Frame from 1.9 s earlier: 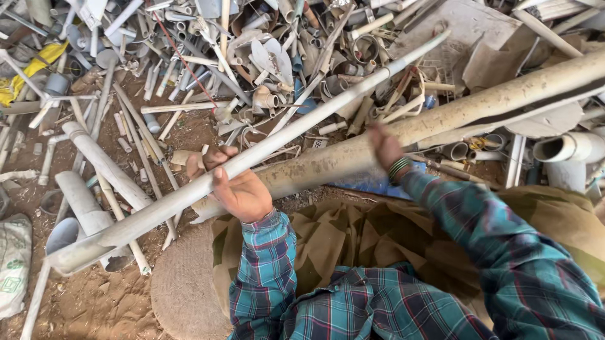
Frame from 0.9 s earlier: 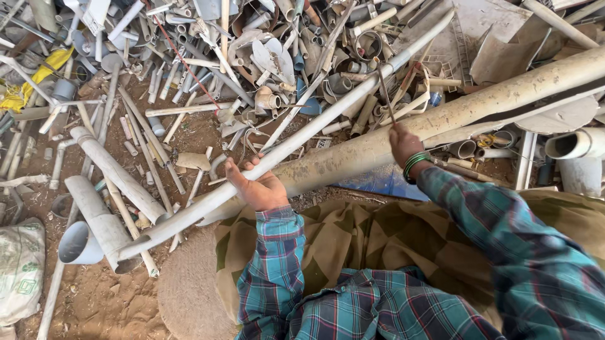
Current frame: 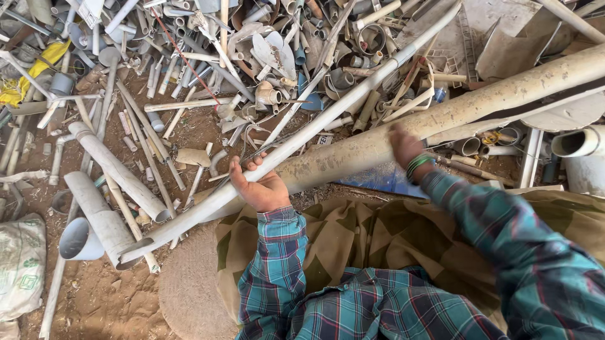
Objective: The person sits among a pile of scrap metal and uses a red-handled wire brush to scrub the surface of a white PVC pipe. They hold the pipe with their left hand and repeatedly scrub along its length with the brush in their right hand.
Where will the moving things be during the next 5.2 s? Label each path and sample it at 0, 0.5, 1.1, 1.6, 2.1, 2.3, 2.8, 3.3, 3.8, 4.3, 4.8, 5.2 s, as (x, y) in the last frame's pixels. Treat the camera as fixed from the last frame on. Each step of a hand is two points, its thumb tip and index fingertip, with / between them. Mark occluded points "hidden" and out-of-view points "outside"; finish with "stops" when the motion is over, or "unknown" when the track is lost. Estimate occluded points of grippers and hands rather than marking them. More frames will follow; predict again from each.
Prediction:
long white PVC pipe with grey coupling: (297, 140) (297, 141) (297, 139) (297, 140) (297, 140) (298, 140) (299, 150) (266, 165) (262, 171) (264, 167) (243, 171) (252, 173)
red-handled scrubbing tool: (388, 113) (388, 113) (383, 100) (378, 114) (362, 131) (341, 160) (337, 151) (331, 150) (334, 160) (332, 165) (330, 127) (338, 164)
left hand: (233, 165)/(234, 156) (233, 163)/(235, 155) (237, 160)/(238, 154) (237, 160)/(238, 153) (236, 162)/(237, 153) (237, 163)/(237, 155) (278, 148)/(274, 144) (251, 155)/(246, 152) (249, 158)/(243, 155) (252, 156)/(247, 153) (268, 150)/(250, 136) (257, 154)/(253, 147)
right hand: (386, 134)/(387, 129) (389, 136)/(391, 134) (380, 137)/(380, 129) (379, 147)/(376, 138) (375, 147)/(369, 147) (354, 175)/(349, 164) (347, 166)/(342, 150) (348, 168)/(343, 158) (351, 176)/(345, 166) (348, 177)/(342, 167) (360, 163)/(355, 153) (350, 182)/(344, 169)

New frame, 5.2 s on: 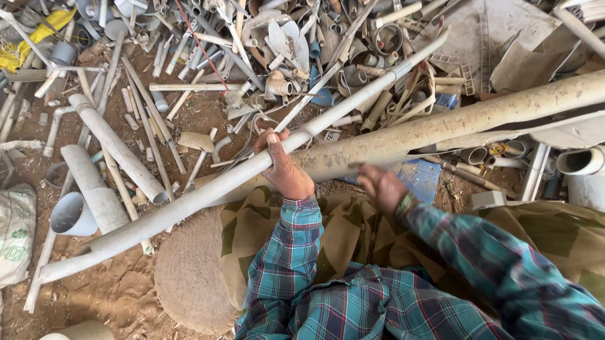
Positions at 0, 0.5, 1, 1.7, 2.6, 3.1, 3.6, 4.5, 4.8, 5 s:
long white PVC pipe with grey coupling: (265, 159) (269, 147) (267, 148) (267, 150) (268, 157) (269, 148) (273, 146) (243, 163) (329, 118) (349, 110)
red-handled scrubbing tool: (348, 159) (351, 158) (383, 135) (348, 154) (387, 130) (366, 136) (360, 145) (372, 116) (403, 88) (398, 109)
left hand: (272, 139)/(267, 133) (283, 132)/(274, 126) (282, 132)/(277, 128) (267, 132)/(270, 134) (273, 133)/(277, 136) (257, 131)/(263, 132) (260, 131)/(267, 130) (194, 182)/(214, 173) (229, 146)/(240, 134) (247, 130)/(252, 124)
right hand: (358, 178)/(353, 164) (356, 174)/(350, 160) (383, 149)/(385, 141) (362, 172)/(358, 157) (392, 144)/(389, 137) (378, 154)/(374, 139) (363, 163)/(364, 151) (382, 145)/(380, 142) (399, 121)/(401, 109) (394, 134)/(393, 121)

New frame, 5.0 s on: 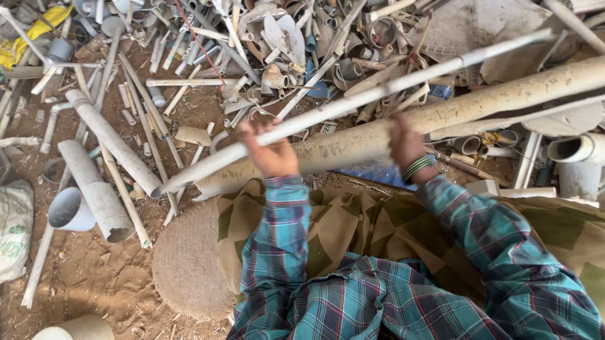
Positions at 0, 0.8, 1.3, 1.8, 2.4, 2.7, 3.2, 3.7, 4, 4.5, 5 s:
long white PVC pipe with grey coupling: (345, 104) (359, 108) (328, 105) (333, 128) (510, 67) (545, 44) (266, 4) (170, 133) (183, 168) (166, 152) (175, 145)
red-handled scrubbing tool: (393, 104) (341, 120) (459, 95) (448, 72) (562, 47) (513, 22) (424, 45) (375, 88) (308, 119) (303, 139) (324, 148)
left hand: (244, 124)/(249, 118) (249, 131)/(263, 127) (174, 153)/(196, 129) (94, 198)/(115, 171) (355, 109)/(353, 85) (496, 88)/(511, 37) outside (120, 138)/(129, 101) (211, 162)/(204, 124) (223, 119)/(208, 118) (219, 118)/(213, 117)
right hand: (389, 129)/(388, 116) (367, 148)/(368, 142) (464, 95)/(446, 94) (470, 83)/(425, 80) (530, 41)/(540, 49) (456, 47)/(482, 40) (403, 80)/(424, 40) (372, 113)/(378, 90) (326, 153)/(325, 124) (317, 170)/(318, 150) (326, 174)/(330, 156)

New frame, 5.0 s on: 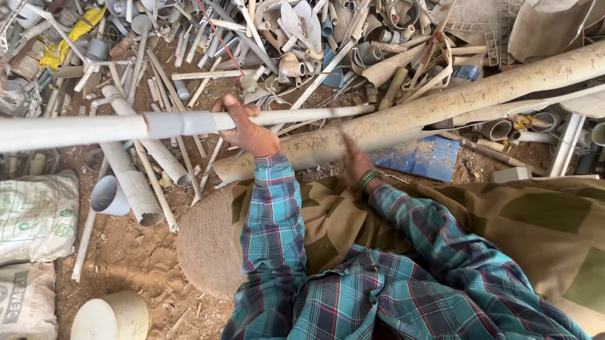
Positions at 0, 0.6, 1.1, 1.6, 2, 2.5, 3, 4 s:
long white PVC pipe with grey coupling: (189, 124) (190, 111) (207, 104) (205, 146) (233, 169) (207, 128) (201, 114) (204, 115)
red-handled scrubbing tool: (340, 127) (366, 112) (384, 112) (395, 102) (391, 87) (332, 110) (352, 114) (377, 119)
left hand: (228, 97)/(223, 97) (148, 98)/(152, 67) (173, 96)/(165, 63) (176, 178)/(230, 144) (217, 189)/(263, 174) (183, 114)/(173, 99) (153, 97)/(158, 84) (149, 97)/(155, 84)
right hand: (342, 154)/(346, 136) (363, 146)/(366, 137) (377, 147)/(378, 142) (380, 138)/(380, 133) (367, 133)/(383, 114) (345, 151)/(349, 135) (358, 153)/(359, 141) (372, 144)/(371, 139)

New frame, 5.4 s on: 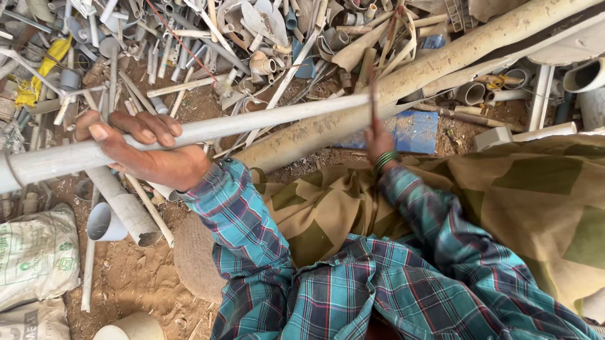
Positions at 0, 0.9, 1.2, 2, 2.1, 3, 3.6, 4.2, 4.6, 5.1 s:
long white PVC pipe with grey coupling: (165, 141) (169, 140) (169, 145) (170, 131) (168, 132) (174, 124) (176, 127) (172, 136) (181, 158) (178, 143)
red-handled scrubbing tool: (372, 102) (366, 85) (298, 103) (366, 86) (372, 95) (384, 96) (349, 95) (288, 99) (354, 93) (379, 85)
left hand: (96, 134)/(99, 115) (100, 155)/(101, 126) (110, 168)/(111, 137) (99, 129)/(113, 103) (91, 130)/(104, 102) (82, 125)/(93, 102) (88, 126)/(103, 102) (105, 151)/(114, 119) (126, 187)/(139, 152) (114, 171)/(124, 139)
right hand: (363, 129)/(368, 116) (362, 114)/(363, 108) (326, 141)/(324, 128) (364, 108)/(369, 102) (364, 118)/(370, 111) (370, 117)/(374, 107) (348, 120)/(351, 107) (331, 140)/(321, 118) (362, 115)/(359, 100) (377, 106)/(383, 106)

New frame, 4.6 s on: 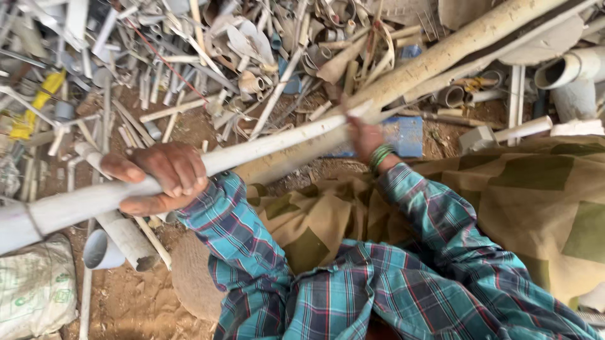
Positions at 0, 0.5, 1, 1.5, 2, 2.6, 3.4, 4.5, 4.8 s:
long white PVC pipe with grey coupling: (175, 175) (172, 161) (178, 166) (177, 163) (173, 146) (172, 147) (162, 144) (157, 145) (157, 143)
red-handled scrubbing tool: (342, 106) (366, 97) (378, 101) (373, 104) (372, 105) (309, 124) (324, 100) (352, 101) (326, 98)
left hand: (121, 205)/(134, 171) (109, 191)/(119, 159) (118, 200)/(133, 164) (112, 190)/(127, 157) (88, 154)/(101, 124) (86, 145)/(101, 125) (136, 130)/(152, 110) (140, 121)/(135, 109) (141, 125)/(145, 112)
right hand: (350, 126)/(347, 112) (364, 118)/(370, 117) (374, 119)/(374, 115) (370, 122)/(373, 116) (366, 127)/(369, 117) (323, 147)/(324, 136) (335, 131)/(337, 118) (352, 130)/(350, 121) (337, 127)/(337, 125)

